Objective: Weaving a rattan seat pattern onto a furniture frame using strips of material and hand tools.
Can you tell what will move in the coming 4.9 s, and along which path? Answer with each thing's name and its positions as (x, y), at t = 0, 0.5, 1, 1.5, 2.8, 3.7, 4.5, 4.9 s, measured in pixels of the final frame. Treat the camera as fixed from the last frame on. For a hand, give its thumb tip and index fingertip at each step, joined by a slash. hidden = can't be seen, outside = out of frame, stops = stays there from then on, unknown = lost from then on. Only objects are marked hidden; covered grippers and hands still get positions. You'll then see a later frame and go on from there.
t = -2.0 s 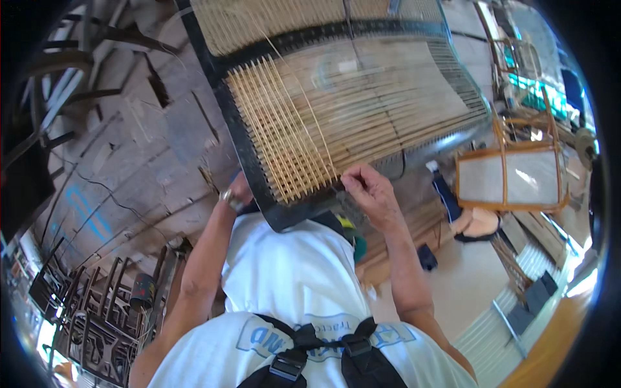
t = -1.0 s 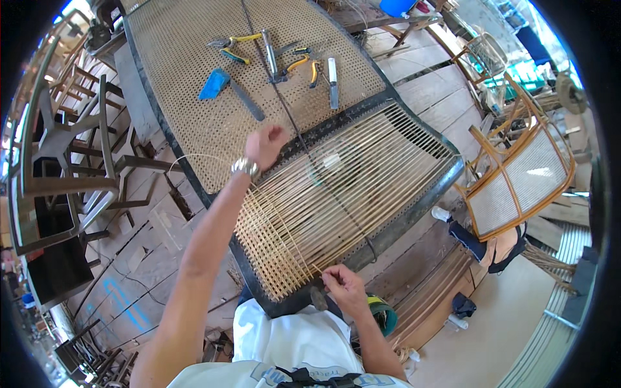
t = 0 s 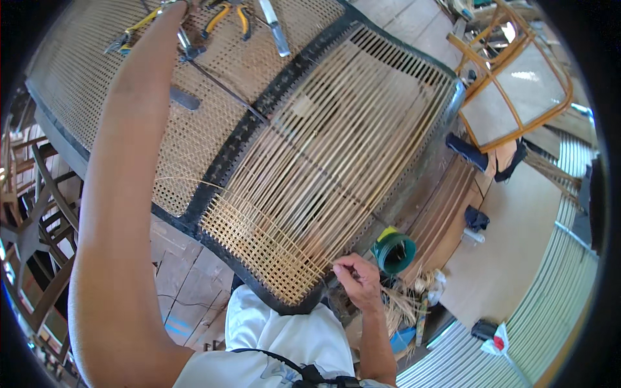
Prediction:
thin rattan strand: (250, 206) (252, 210) (250, 210) (247, 216) (248, 226) (255, 223) (251, 223) (250, 221)
left hand: (244, 15)/(235, 12) (261, 98)/(254, 96) (266, 74)/(262, 77) (280, 262)/(280, 262) (300, 277)/(296, 274) (299, 270)/(295, 266) (295, 269)/(292, 264) (316, 264)/(297, 260)

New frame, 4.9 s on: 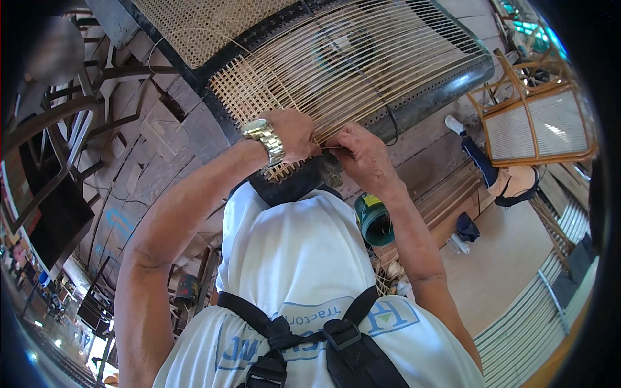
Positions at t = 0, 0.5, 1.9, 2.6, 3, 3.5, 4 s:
thin rattan strand: (270, 68) (271, 71) (270, 73) (269, 72) (266, 73) (266, 73) (281, 77)
small metal clipper: hidden (253, 168) (286, 145) (305, 154) (285, 116) (265, 78) (248, 49)
awl with dark handle: (330, 172) (330, 172) (329, 177) (399, 135) (395, 147) (363, 152) (370, 162)
left hand: (316, 147)/(296, 141) (274, 178)/(255, 164) (303, 139)/(309, 158) (319, 163)/(317, 170) (284, 156)/(277, 165) (250, 90)/(239, 83) (244, 58)/(240, 50)
right hand: (339, 150)/(331, 142) (343, 153)/(338, 136) (325, 165)/(326, 154) (391, 129)/(386, 118) (378, 141)/(376, 130) (345, 145)/(348, 139) (356, 154)/(361, 152)

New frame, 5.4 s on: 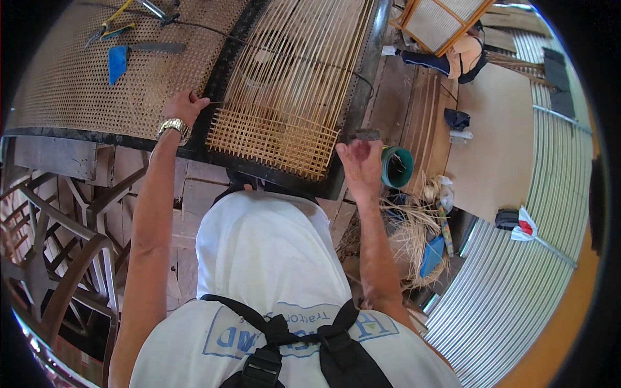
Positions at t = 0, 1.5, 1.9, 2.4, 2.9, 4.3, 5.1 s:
thin rattan strand: (243, 106) (248, 109) (238, 112) (232, 105) (234, 106) (153, 105) (160, 100)
small metal clipper: hidden hidden (195, 97) (196, 96) (200, 97) (122, 114) (161, 74)
left hand: (207, 101)/(192, 106) (205, 108)/(188, 115) (206, 104)/(188, 109) (204, 102)/(190, 105) (204, 104)/(194, 104) (126, 119)/(118, 127) (208, 109)/(212, 101)
right hand: (348, 142)/(356, 143) (354, 168)/(353, 161) (318, 164)/(320, 156) (265, 114)/(267, 111) (273, 108)/(277, 113) (174, 86)/(184, 83) (218, 108)/(217, 112)

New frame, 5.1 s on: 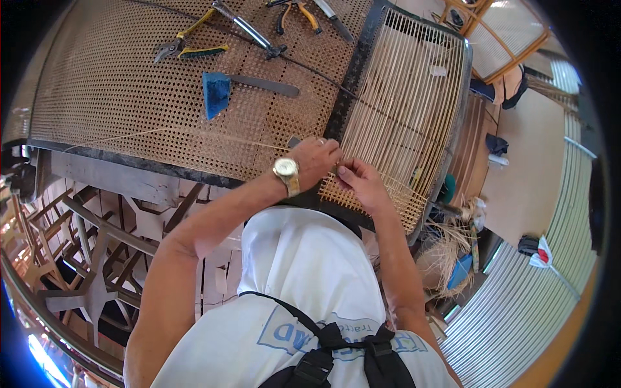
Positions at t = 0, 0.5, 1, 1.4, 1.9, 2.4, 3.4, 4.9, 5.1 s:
thin rattan strand: (272, 145) (304, 158) (302, 158) (383, 176) (332, 156) stops
small metal clipper: (273, 118) (304, 98) (278, 78) (297, 109) (319, 145) (383, 177) (312, 150) (302, 144) (302, 142)
flat metal blade: (265, 85) (265, 85) (279, 92) (355, 168) (450, 197) (448, 195) (453, 185) (422, 163) (405, 168)
left hand: (325, 164)/(329, 157) (294, 107)/(291, 102) (266, 80)/(268, 77) (347, 182)/(359, 176) (311, 157)/(303, 151) (386, 189)/(384, 174) (307, 158)/(297, 155) (306, 150)/(293, 150) unknown
right hand: (338, 168)/(333, 168) (350, 168)/(350, 166) (345, 176)/(347, 172) (368, 199)/(355, 195) (459, 212)/(462, 203) (447, 216)/(448, 208) (451, 205)/(452, 196) (422, 181)/(421, 174) (415, 182)/(413, 178)

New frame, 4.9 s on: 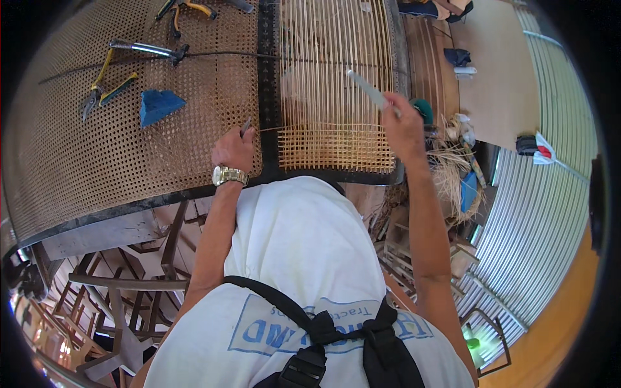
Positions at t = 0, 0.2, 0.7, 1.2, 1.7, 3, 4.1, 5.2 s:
flat metal blade: (372, 92) (356, 105) (344, 120) (321, 125) (354, 96) (327, 93) (394, 110) (390, 124)
right hand: (380, 111)/(377, 104) (373, 115)/(370, 112) (362, 118)/(359, 111) (342, 119)/(337, 115) (367, 107)/(361, 103) (345, 101)/(341, 100) (406, 106)/(405, 103) (411, 117)/(409, 113)

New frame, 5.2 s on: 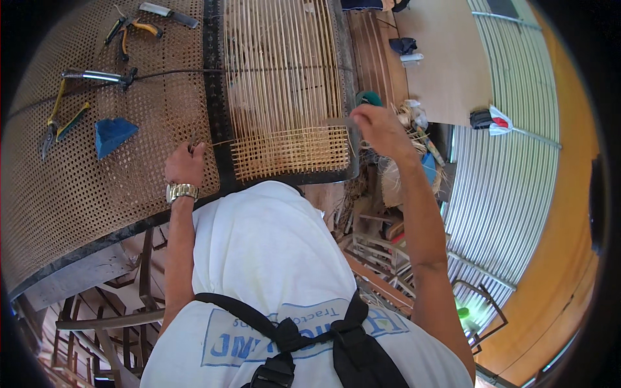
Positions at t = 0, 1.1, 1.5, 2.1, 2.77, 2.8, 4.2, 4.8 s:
flat metal blade: (342, 121) (314, 123) (311, 110) (309, 112) (293, 128) (297, 121) (309, 152) (323, 154)
right hand: (361, 112)/(359, 108) (331, 119)/(328, 116) (324, 114)/(322, 111) (327, 115)/(325, 115) (311, 120)/(309, 121) (314, 116)/(313, 117) (326, 169)/(324, 161) (337, 169)/(335, 161)

